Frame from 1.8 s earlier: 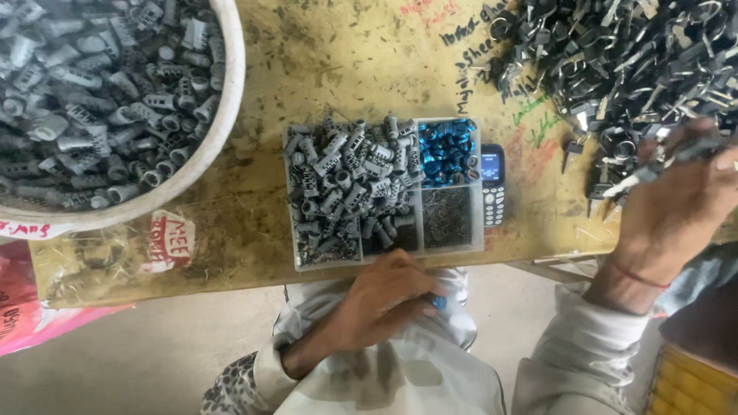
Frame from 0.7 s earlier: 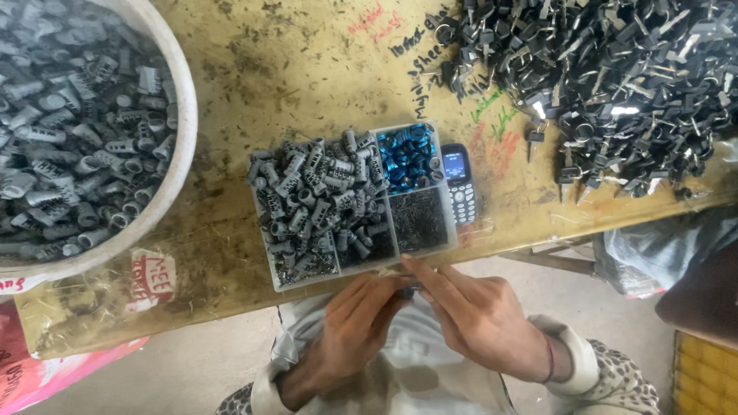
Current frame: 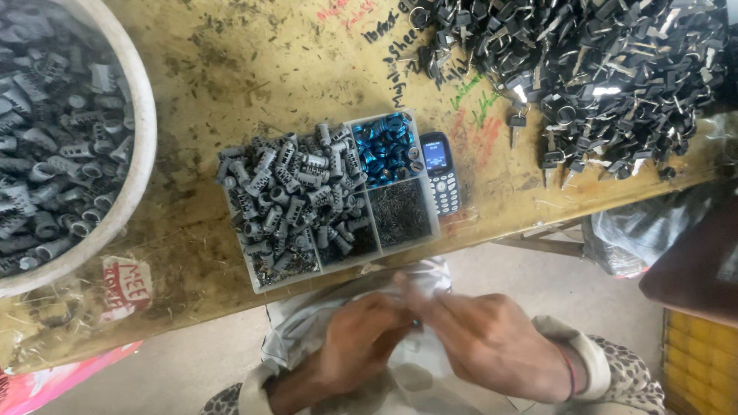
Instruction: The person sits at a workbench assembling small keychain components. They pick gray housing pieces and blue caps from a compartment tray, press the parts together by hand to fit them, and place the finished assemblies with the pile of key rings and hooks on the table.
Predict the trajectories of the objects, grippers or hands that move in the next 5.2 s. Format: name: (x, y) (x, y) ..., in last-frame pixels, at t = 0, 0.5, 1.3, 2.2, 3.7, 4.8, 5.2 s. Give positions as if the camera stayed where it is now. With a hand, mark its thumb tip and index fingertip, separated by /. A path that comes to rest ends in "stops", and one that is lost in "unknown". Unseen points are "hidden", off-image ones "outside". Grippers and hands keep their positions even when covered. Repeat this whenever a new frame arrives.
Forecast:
black-headed keys on a ring: hidden (540, 168) (466, 193) stops
gray lock cylinder with blue cap: (415, 323) (543, 145) (479, 172) stops
left hand: (412, 329)/(416, 319) (388, 292)/(375, 245) (359, 292)/(366, 282) (328, 307)/(336, 295) (243, 328)/(233, 314) (251, 321)/(250, 310) (270, 324)/(269, 308)
right hand: (441, 330)/(402, 282) (513, 201)/(536, 170) (543, 111)/(586, 65) (646, 96)/(698, 91) (330, 282)/(335, 276) (316, 288)/(299, 279) (304, 298)/(308, 288)

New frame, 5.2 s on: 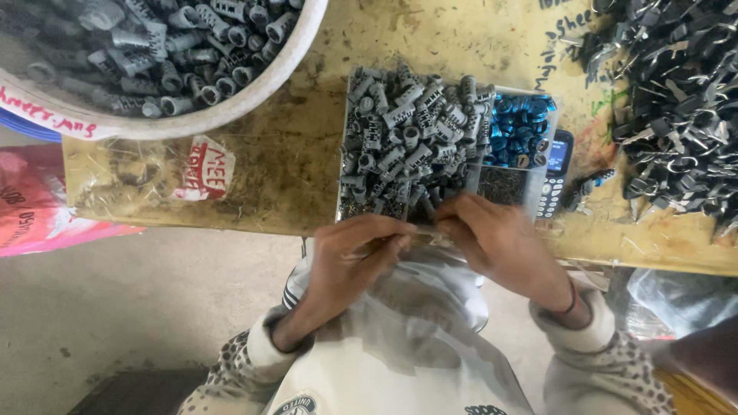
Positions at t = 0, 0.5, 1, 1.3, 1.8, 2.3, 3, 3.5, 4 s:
left hand: (399, 242)/(407, 226) (447, 240)/(455, 224) (422, 225)/(426, 208) (423, 224)/(425, 210) (432, 231)/(436, 218) (428, 241)/(432, 227) (436, 248)/(440, 235) (450, 235)/(454, 228) (439, 251)/(445, 238)
right hand: (444, 229)/(448, 221) (466, 230)/(444, 234) (448, 219)/(442, 222) (451, 217)/(448, 221) (454, 224)/(441, 227) (453, 236)/(457, 225) (530, 206)/(524, 197) (478, 239)/(484, 228) (457, 255)/(464, 248)

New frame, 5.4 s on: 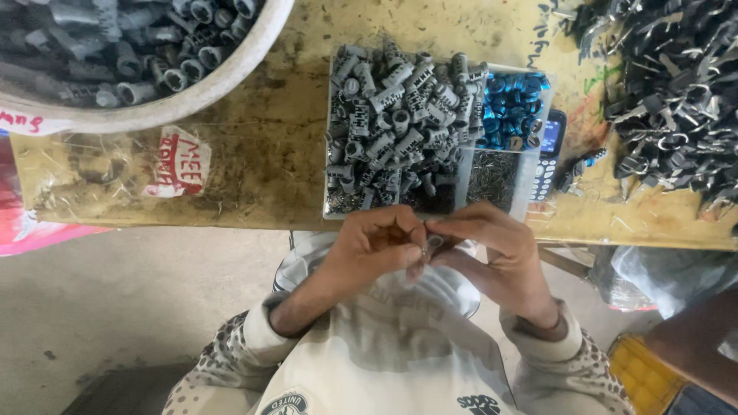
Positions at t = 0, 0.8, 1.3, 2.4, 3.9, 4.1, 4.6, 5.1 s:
gray lock cylinder with blue cap: (430, 246) (434, 254) (448, 260) (479, 227) (483, 246) (479, 250) (478, 249) (485, 243)
left hand: (414, 253)/(417, 248) (427, 261)/(420, 259) (438, 270)/(426, 267) (471, 242)/(481, 233) (482, 262)/(490, 238) (475, 259)/(484, 238) (468, 256)/(486, 236) (470, 252)/(487, 235)
right hand: (442, 256)/(439, 222) (461, 255)/(440, 238) (465, 260)/(455, 246) (553, 147)/(557, 143) (482, 246)/(483, 221) (589, 202)/(582, 189) (584, 187)/(598, 184) (595, 198)/(609, 187)

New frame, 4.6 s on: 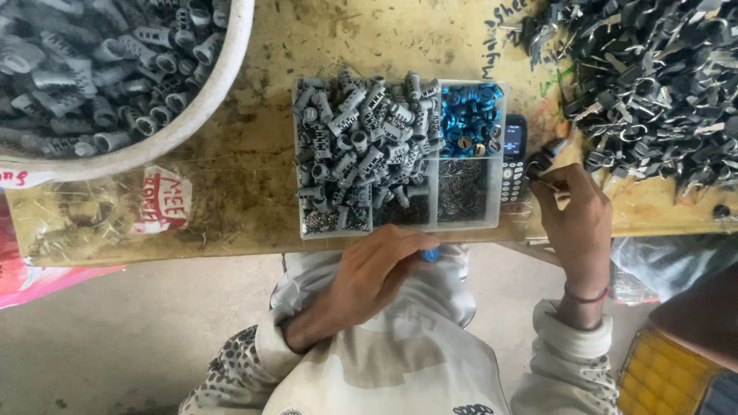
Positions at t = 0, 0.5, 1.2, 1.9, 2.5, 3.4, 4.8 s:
black-headed keys on a ring: (539, 168) (545, 171) (481, 250) (441, 258) hidden hidden hidden
gray lock cylinder with blue cap: (557, 145) (556, 145) (483, 214) hidden hidden hidden hidden
gray lock cylinder with blue cap: (428, 254) (435, 247) (456, 271) (424, 257) hidden hidden hidden
left hand: (423, 261)/(430, 240) (425, 257)/(432, 239) (449, 287)/(450, 266) (424, 282)/(421, 261) (314, 251)/(329, 229) (319, 247)/(338, 218) (352, 239)/(351, 225)
right hand: (537, 186)/(549, 181) (548, 195)/(560, 183) (485, 260)/(522, 255) (432, 294)/(435, 250) (428, 242)/(424, 232) (432, 222)/(416, 206) (428, 232)/(431, 221)

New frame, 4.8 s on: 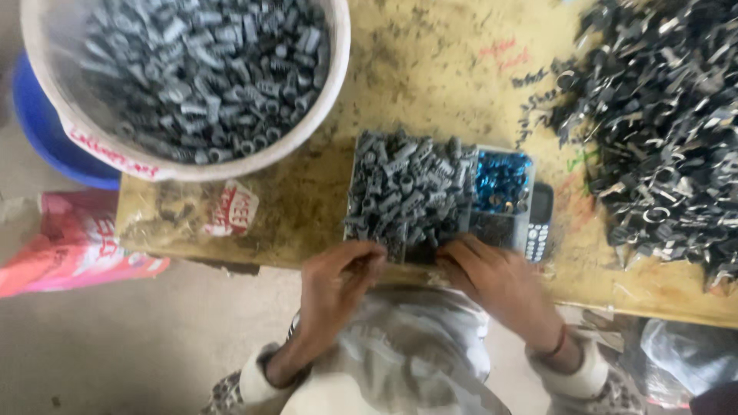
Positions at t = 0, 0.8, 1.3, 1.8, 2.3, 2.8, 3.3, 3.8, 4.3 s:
left hand: (378, 262)/(379, 249) (394, 262)/(394, 251) (395, 259)/(397, 249) (413, 265)/(418, 251) (425, 275)/(429, 263) (425, 278)/(428, 270) (446, 277)/(451, 272) (440, 288)/(446, 281) (427, 323)/(433, 321)
right hand: (444, 268)/(448, 258) (450, 265)/(436, 252) (445, 262)/(434, 256) (430, 266)/(426, 258) (446, 284)/(451, 273) (495, 265)/(498, 239) (466, 287)/(468, 278) (457, 295)/(462, 287) (446, 261)/(446, 245)

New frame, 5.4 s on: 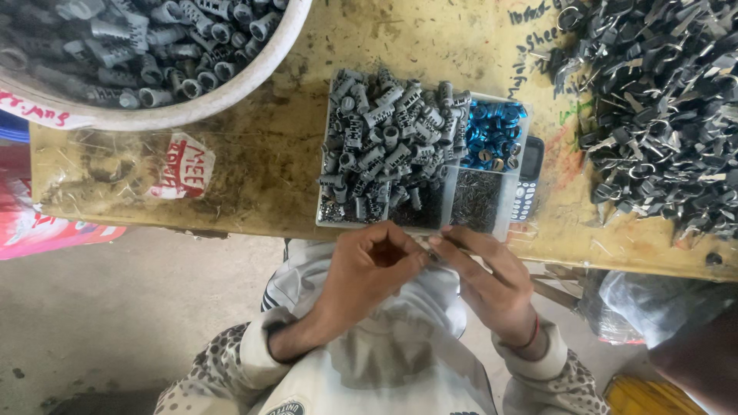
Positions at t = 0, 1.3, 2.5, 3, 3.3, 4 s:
gray lock cylinder with blue cap: (429, 249) (452, 247) (436, 245) (439, 254) (451, 257) (461, 262)
black-headed keys on a ring: hidden hidden (676, 135) (652, 136) outside hidden
left hand: (418, 261)/(413, 259) (419, 262)/(433, 252) (430, 246)/(440, 230) (435, 262)/(445, 243) (448, 268)/(459, 244) (446, 275)/(462, 248)
right hand: (458, 259)/(438, 239) (469, 261)/(463, 233) (639, 127)/(660, 114) (660, 123)/(661, 120) outside (496, 280)/(487, 233)

